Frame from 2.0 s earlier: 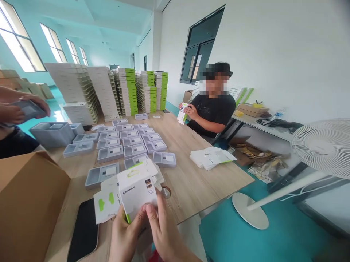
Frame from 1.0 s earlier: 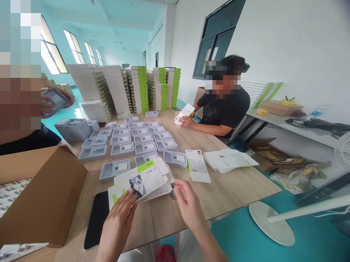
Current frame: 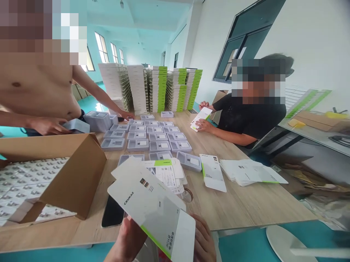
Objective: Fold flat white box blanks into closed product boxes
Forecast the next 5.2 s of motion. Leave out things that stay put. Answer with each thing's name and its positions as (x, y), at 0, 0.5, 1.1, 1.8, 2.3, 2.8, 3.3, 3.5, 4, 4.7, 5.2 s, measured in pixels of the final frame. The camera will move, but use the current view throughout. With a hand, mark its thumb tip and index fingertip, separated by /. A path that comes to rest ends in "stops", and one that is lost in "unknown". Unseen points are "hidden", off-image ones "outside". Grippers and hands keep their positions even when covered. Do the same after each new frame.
white and green box blank: (153, 208) (164, 216) (162, 232) (164, 221) (171, 215) (169, 214) (173, 228) (179, 236) (171, 236) (174, 235) (174, 252)
left hand: (128, 204)/(150, 194) (164, 209)/(167, 199) (153, 250)/(169, 231) (165, 216)/(169, 201) (160, 205)/(150, 186) (156, 214)/(152, 199) (155, 232)/(158, 207) (159, 251)/(162, 216) (157, 232)/(162, 215) (153, 248)/(162, 222) (162, 242)/(170, 227)
right hand: (179, 243)/(173, 238) (189, 197)/(182, 190) (172, 197)/(181, 209) (174, 202)/(173, 178) (181, 202)/(180, 183) (176, 215)/(182, 198) (201, 205)/(192, 188) (187, 221)/(180, 192) (183, 223)/(162, 206) (185, 219)/(157, 209) (193, 249)/(165, 212)

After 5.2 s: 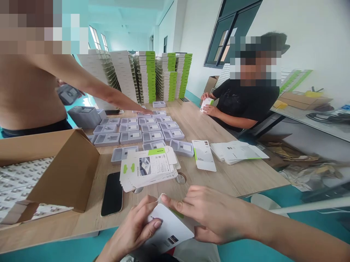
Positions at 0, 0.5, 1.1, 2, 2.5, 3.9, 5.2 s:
white and green box blank: (168, 227) (173, 229) (178, 234) (169, 222) (161, 213) (159, 223) (161, 222)
left hand: (157, 221)/(165, 208) (157, 230)/(167, 218) (160, 247)/(175, 241) (172, 244)/(164, 215) (159, 219)/(151, 206) (156, 208)/(158, 200) (151, 199)/(159, 211)
right hand: (186, 222)/(160, 195) (168, 216)/(158, 209) (175, 216)/(170, 228) (162, 211)/(156, 203) (172, 211)/(167, 201) (172, 194)/(168, 204) (165, 200)/(164, 199)

